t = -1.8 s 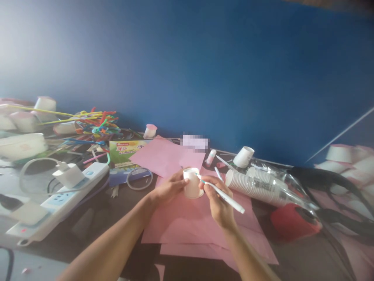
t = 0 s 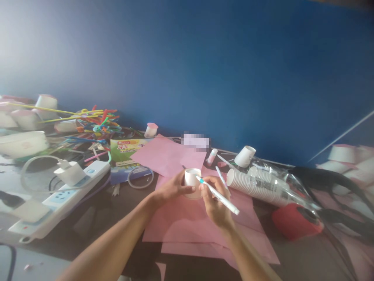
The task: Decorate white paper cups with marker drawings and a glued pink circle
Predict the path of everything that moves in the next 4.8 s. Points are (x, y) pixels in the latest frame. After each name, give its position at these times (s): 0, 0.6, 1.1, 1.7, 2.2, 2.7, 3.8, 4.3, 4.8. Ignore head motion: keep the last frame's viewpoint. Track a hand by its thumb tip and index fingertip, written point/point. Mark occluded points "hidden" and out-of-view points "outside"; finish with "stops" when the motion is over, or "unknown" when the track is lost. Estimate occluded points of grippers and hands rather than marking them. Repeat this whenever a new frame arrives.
white marker with blue band: (219, 196) (222, 195) (223, 195) (224, 184) (213, 185) (216, 189) (220, 197) (232, 189) (226, 189)
blue marker's white cap: hidden hidden hidden hidden hidden hidden (200, 182) (187, 175) (190, 178)
right hand: (203, 185)/(203, 183) (205, 185)/(205, 184) (209, 183)/(208, 179) (217, 178)/(218, 163) (214, 188)/(209, 171) (220, 188)/(216, 179) (203, 186)/(210, 173) (228, 181)/(214, 172) (216, 180)/(210, 184)

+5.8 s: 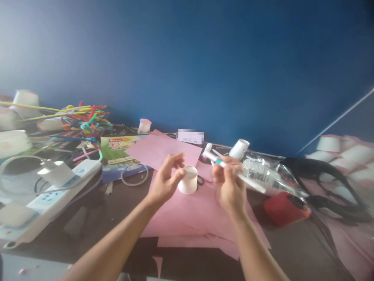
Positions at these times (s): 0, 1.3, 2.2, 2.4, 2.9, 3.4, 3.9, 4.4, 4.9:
white marker with blue band: (236, 173) (212, 188) (206, 178) (204, 174) stops
white marker with pink band: hidden hidden (185, 171) (181, 169) (180, 170) (180, 168) (171, 158) (196, 188) (236, 155)
blue marker's white cap: (210, 156) (209, 174) (205, 172) stops
pink marker's white cap: hidden hidden (192, 177) (192, 179) (192, 185) (201, 192) (206, 184) (210, 176) (214, 170)
left hand: (185, 170)/(185, 159) (177, 163)/(180, 166) (182, 168)/(186, 169) (176, 163)/(182, 167) (181, 168)/(186, 174) (169, 157)/(173, 164) (172, 156)/(176, 161) (196, 191)/(198, 200) (176, 165)/(180, 155)
right hand: (225, 166)/(221, 164) (213, 178)/(212, 174) (195, 183)/(190, 172) (193, 184)/(198, 193) (190, 186)/(197, 196) (201, 182)/(208, 207) (214, 169)/(214, 176) (210, 177)/(196, 173) (243, 160)/(243, 156)

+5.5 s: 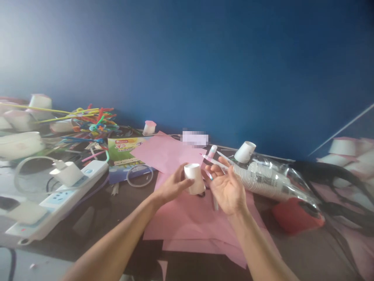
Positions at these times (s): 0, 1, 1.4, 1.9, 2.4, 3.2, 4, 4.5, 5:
white marker with pink band: (222, 166) (225, 184) (219, 196) (216, 195) (216, 197) (220, 196) (217, 196) (220, 195) (223, 195)
left hand: (195, 179)/(193, 165) (202, 185)/(191, 164) (202, 188)/(190, 165) (204, 190)/(191, 165) (204, 190)/(192, 166) (202, 189)/(191, 165) (205, 191)/(192, 166) (203, 190)/(191, 165) (203, 189)/(191, 165)
right hand: (230, 165)/(222, 159) (211, 179)/(209, 174) (201, 186)/(200, 178) (200, 185)/(198, 179) (199, 187)/(197, 181) (203, 186)/(201, 180) (202, 186)/(199, 180) (204, 185)/(202, 179) (207, 183)/(204, 178)

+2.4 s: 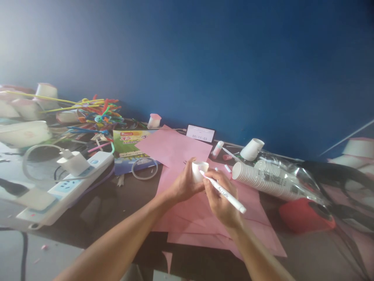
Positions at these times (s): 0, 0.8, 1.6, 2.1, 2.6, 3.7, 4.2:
white marker with pink band: (224, 193) (228, 192) (226, 191) (228, 191) (231, 191) (231, 186) (232, 187)
right hand: (207, 182)/(205, 175) (211, 181)/(209, 174) (210, 181)/(207, 175) (212, 180)/(210, 174) (215, 178)/(212, 172) stops

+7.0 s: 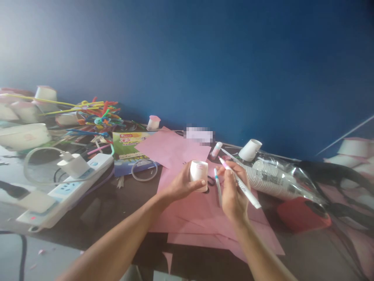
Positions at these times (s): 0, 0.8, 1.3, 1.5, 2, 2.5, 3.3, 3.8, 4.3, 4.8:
white marker with pink band: (240, 183) (229, 190) (227, 190) (227, 190) (230, 187) stops
right hand: (227, 171)/(225, 165) (213, 179)/(210, 172) (211, 179)/(210, 175) (211, 178)/(210, 175) (215, 175)/(212, 175) stops

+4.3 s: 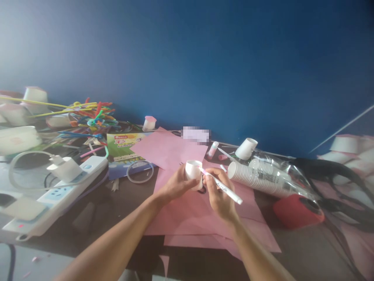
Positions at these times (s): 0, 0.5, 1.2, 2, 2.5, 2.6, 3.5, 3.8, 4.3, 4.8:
right hand: (208, 177)/(206, 174) (210, 176)/(207, 174) (213, 171)/(211, 171) (212, 172)/(210, 172) (213, 171)/(211, 171) (212, 171)/(210, 172) (207, 178)/(205, 175) (210, 175)/(208, 175) (213, 173)/(211, 174) (212, 173)/(210, 173)

